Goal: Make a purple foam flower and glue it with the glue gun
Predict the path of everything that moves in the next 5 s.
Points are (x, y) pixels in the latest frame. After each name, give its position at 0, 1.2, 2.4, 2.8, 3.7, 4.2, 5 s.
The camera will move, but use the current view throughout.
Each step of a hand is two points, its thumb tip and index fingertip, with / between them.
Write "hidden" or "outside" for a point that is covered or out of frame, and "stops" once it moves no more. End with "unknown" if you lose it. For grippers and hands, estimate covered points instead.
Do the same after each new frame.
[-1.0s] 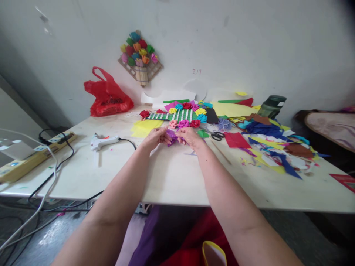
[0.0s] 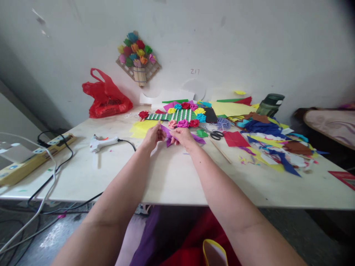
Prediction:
left hand: (164, 123)/(165, 132) (165, 127)/(164, 131) (168, 127)/(163, 133) (167, 126)/(168, 130) (158, 133)/(159, 129) (159, 124)/(156, 124) (167, 130)/(168, 130)
right hand: (169, 132)/(171, 137) (172, 131)/(171, 133) (168, 135)/(168, 127) (175, 131)/(173, 130) (174, 135)/(173, 136) (175, 130)/(174, 135) (173, 128)/(172, 129)

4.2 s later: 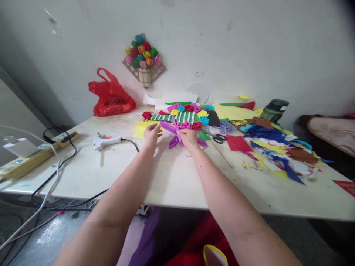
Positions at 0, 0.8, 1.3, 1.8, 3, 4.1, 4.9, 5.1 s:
purple foam flower petals: (174, 132) (174, 132) (172, 133) (173, 133) (173, 134) (175, 136) (179, 137) (180, 138)
left hand: (162, 125)/(159, 125) (170, 130)/(171, 131) (173, 131)/(171, 133) (173, 131)/(173, 134) (174, 129)/(173, 131) (176, 132)/(173, 136) (181, 134)/(176, 139) (183, 133)/(177, 139)
right hand: (178, 131)/(177, 136) (176, 129)/(175, 130) (175, 134)/(174, 134) (177, 134)/(176, 136) (175, 134)/(174, 136) (176, 126)/(180, 135) (178, 127)/(185, 135) (180, 126)/(186, 133)

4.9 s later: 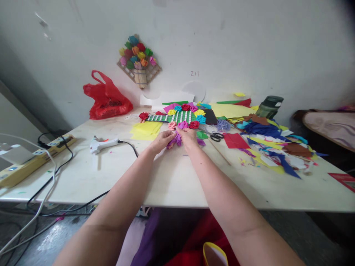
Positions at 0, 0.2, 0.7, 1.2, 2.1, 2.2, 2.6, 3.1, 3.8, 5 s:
left hand: (179, 134)/(174, 140) (180, 133)/(175, 139) (181, 133)/(178, 138) (181, 134)/(176, 139) (178, 134)/(173, 138) (177, 134)/(173, 138) (175, 132)/(170, 137) (173, 131)/(168, 135) (172, 131)/(168, 136) (163, 135)/(158, 137)
right hand: (176, 127)/(182, 135) (177, 126)/(184, 133) (179, 126)/(186, 132) (179, 126)/(185, 133) (180, 126)/(185, 130) (180, 126)/(185, 129) (182, 125)/(185, 129) (181, 124)/(183, 128) (185, 124)/(185, 128) (187, 127)/(186, 129)

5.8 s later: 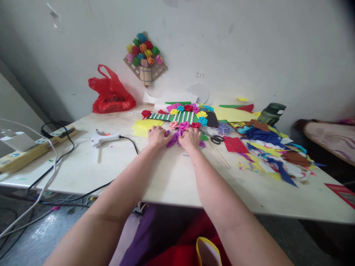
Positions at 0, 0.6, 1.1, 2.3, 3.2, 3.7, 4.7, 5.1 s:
purple foam flower petals: (175, 137) (177, 130) (179, 128) (173, 132) stops
left hand: (173, 135)/(168, 137) (169, 131)/(168, 133) (173, 131)/(168, 131) (172, 133)/(168, 133) (172, 126)/(172, 130) (172, 127)/(173, 132) (169, 131)/(171, 132) (173, 133)/(173, 133)

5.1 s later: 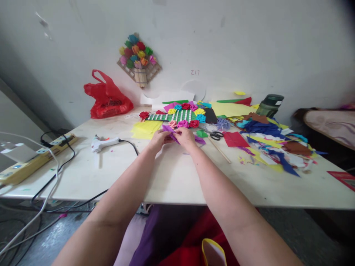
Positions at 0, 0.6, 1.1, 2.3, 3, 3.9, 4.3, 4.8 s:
left hand: (172, 132)/(173, 132) (172, 135)/(172, 136) (170, 133)/(172, 135) (171, 132)/(167, 134) (169, 128)/(164, 133) (165, 123)/(164, 130) stops
right hand: (174, 133)/(173, 133) (174, 135)/(171, 136) (175, 136)/(172, 135) (168, 133)/(173, 138) (168, 135)/(172, 139) stops

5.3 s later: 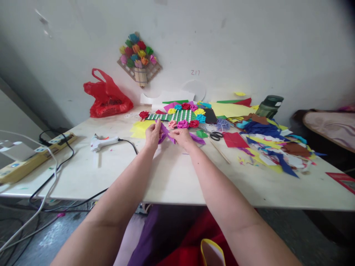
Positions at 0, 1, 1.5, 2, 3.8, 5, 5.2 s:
purple foam flower petals: (165, 133) (173, 134) (174, 140) (181, 137) (176, 133) stops
left hand: (161, 120)/(161, 128) (165, 128)/(165, 129) (171, 137)/(173, 135) (175, 141)/(175, 139) (172, 132)/(170, 134) (172, 131)/(171, 134) (174, 134)/(172, 137)
right hand: (169, 134)/(170, 137) (176, 138)/(174, 138) (176, 142)/(174, 141) (187, 131)/(186, 132) (183, 127)/(181, 129) (182, 131)/(181, 130) (178, 132)/(177, 130)

